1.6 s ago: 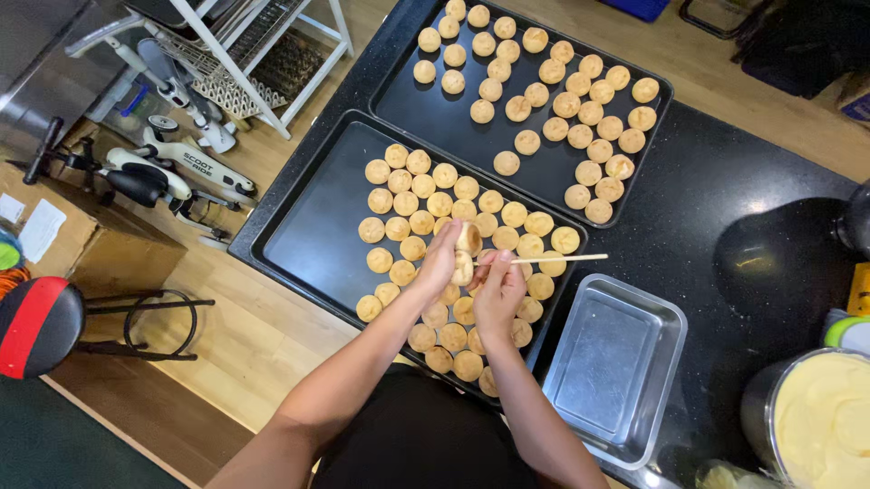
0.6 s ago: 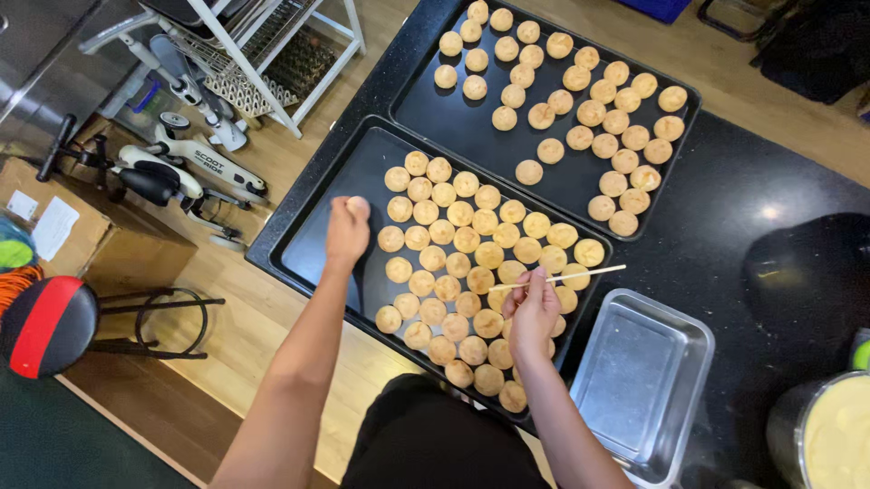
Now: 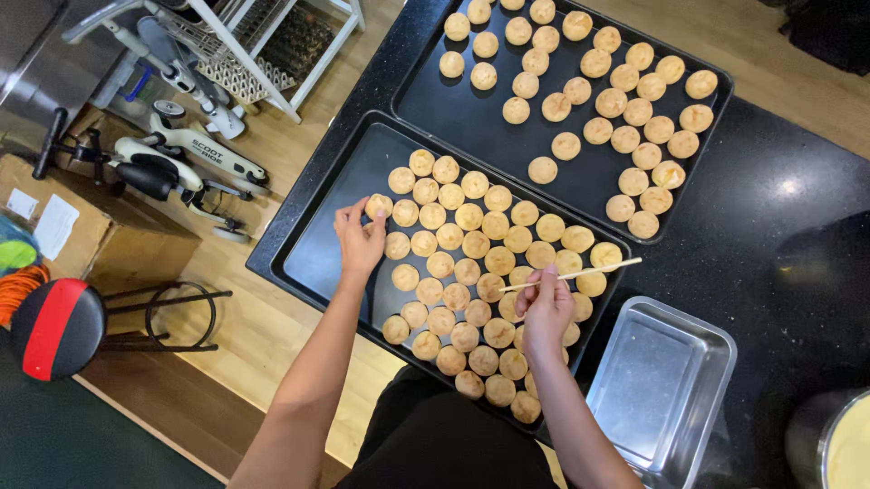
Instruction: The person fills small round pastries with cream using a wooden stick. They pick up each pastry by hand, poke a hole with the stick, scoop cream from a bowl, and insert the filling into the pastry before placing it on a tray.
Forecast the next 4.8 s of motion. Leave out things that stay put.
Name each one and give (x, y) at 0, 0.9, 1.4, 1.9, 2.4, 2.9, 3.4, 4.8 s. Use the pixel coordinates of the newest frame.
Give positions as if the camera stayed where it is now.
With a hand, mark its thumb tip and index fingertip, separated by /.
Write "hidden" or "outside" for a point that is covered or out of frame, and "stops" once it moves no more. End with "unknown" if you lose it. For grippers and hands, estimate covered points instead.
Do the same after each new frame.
wooden stick: (571, 274) (732, 306) (827, 265) (742, 246) (782, 362) (693, 365) (626, 361) (585, 257)
small round golden pastry: (565, 145) (619, 179) (666, 209) (658, 274) (632, 299) (594, 295) (537, 286) hidden
small round golden pastry: (542, 170) (586, 214) (621, 248) (615, 305) (595, 325) (569, 323) (533, 306) hidden
left hand: (382, 214)/(367, 199) (590, 153)/(584, 131) (620, 183)/(656, 193) (629, 246)/(648, 243) (586, 257)/(622, 265) (549, 257)/(584, 256) (509, 255)/(525, 247) (398, 235)/(356, 224)
right hand: (553, 267)/(532, 285) (715, 288)/(676, 293) (758, 227)/(716, 234) (668, 249)/(648, 263) (714, 319)/(678, 327) (620, 340)/(599, 342) (570, 328)/(549, 328) (552, 255)/(532, 271)

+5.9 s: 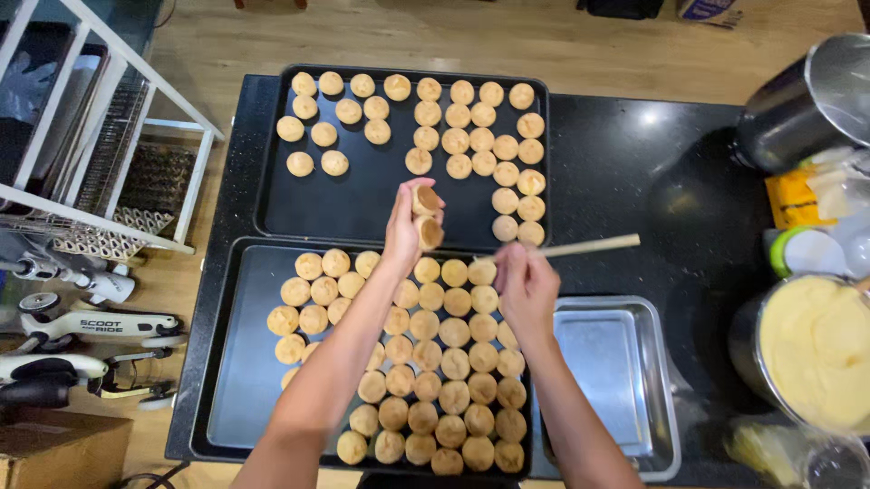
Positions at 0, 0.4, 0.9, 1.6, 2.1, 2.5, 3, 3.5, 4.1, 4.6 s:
wooden stick: (557, 251) (569, 276) (602, 277) (605, 363) (585, 356) (622, 371) (550, 317) (535, 309) (483, 356) (479, 334)
small round golden pastry: (427, 201) (475, 291) (518, 338) (503, 343) (494, 347) (497, 357) (495, 379) (476, 378) (325, 412) hidden
small round golden pastry: (428, 232) (479, 354) (528, 403) (513, 401) (502, 399) (506, 404) (500, 426) hidden hidden hidden
left hand: (403, 186)/(430, 184) (440, 255)/(483, 249) (482, 292)/(509, 279) (458, 295)/(497, 287) (453, 297)/(490, 289) (449, 301)/(486, 292) (460, 315)/(480, 303) (442, 316)/(461, 300) (335, 387)/(313, 377) (342, 398)/(330, 379)
right hand: (516, 246)/(498, 262) (498, 275)/(487, 285) (531, 282)/(512, 302) (543, 371)/(532, 382) (526, 370)/(519, 377) (551, 377)/(536, 383) (499, 358)/(491, 371) (487, 340)/(480, 359) (441, 376)/(436, 388) (449, 354)/(445, 371)

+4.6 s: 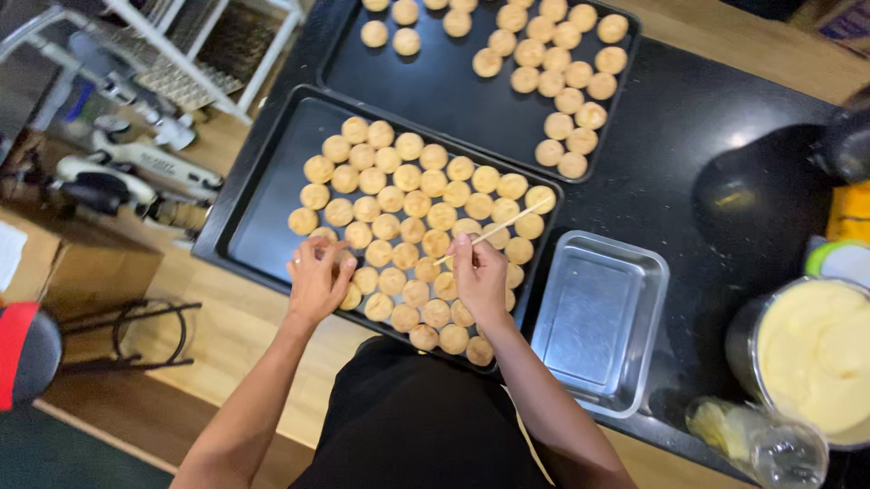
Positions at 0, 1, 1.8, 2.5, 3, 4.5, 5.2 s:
wooden stick: (492, 231) (706, 246) (674, 206) (647, 266) (637, 243) (674, 264) (733, 274)
small round golden pastry: (559, 126) (560, 107) (577, 170) (547, 194) (552, 206) hidden (499, 270)
small round golden pastry: (549, 152) hidden (543, 215) (519, 229) (519, 240) hidden (480, 292)
small round golden pastry: (572, 164) (572, 164) (572, 164) (572, 164) (572, 164) (572, 164) (571, 183)
left hand: (351, 265)/(345, 247) (562, 127)/(561, 115) (548, 149)/(582, 154) (518, 169)/(560, 177) (526, 178)/(562, 187) (529, 269)/(514, 233) (599, 156)/(599, 121)
right hand: (460, 239)/(452, 256) (669, 225)/(639, 234) (614, 166)/(598, 173) (579, 230)/(562, 236) (572, 222)/(549, 234) (644, 245)/(609, 254) (708, 254)/(666, 260)

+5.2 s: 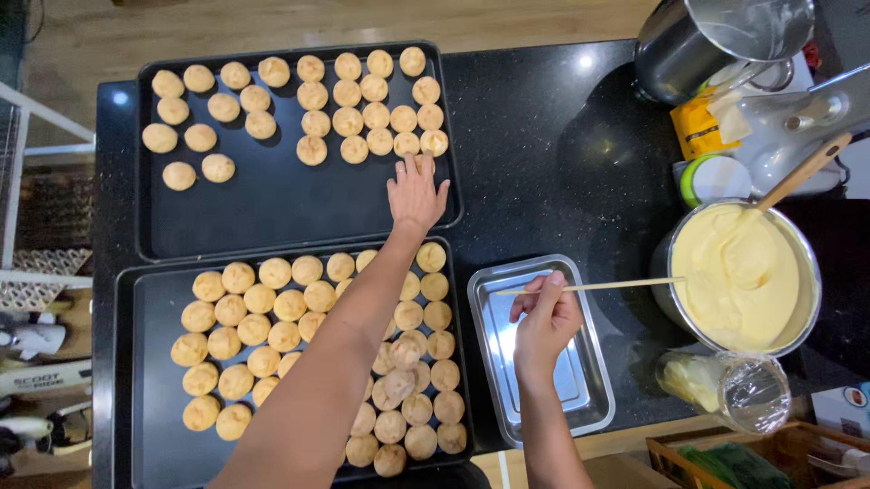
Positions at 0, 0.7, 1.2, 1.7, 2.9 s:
wooden stick: (589, 287) (505, 270) (485, 266) (524, 343) (448, 361)
small round golden pastry: (408, 238) (404, 263) (382, 317) (366, 317) (357, 321)
small round golden pastry: (412, 271) (406, 308) (394, 352) (376, 351) (366, 353)
left hand: (445, 185)/(427, 153) (376, 250)/(410, 235) (371, 307)/(395, 283) (335, 303)/(371, 288) (326, 306)/(361, 290)
right hand: (559, 276)/(528, 295) (435, 269)/(423, 281) (415, 284)/(401, 303) (453, 337)/(431, 349) (382, 377)/(376, 383)

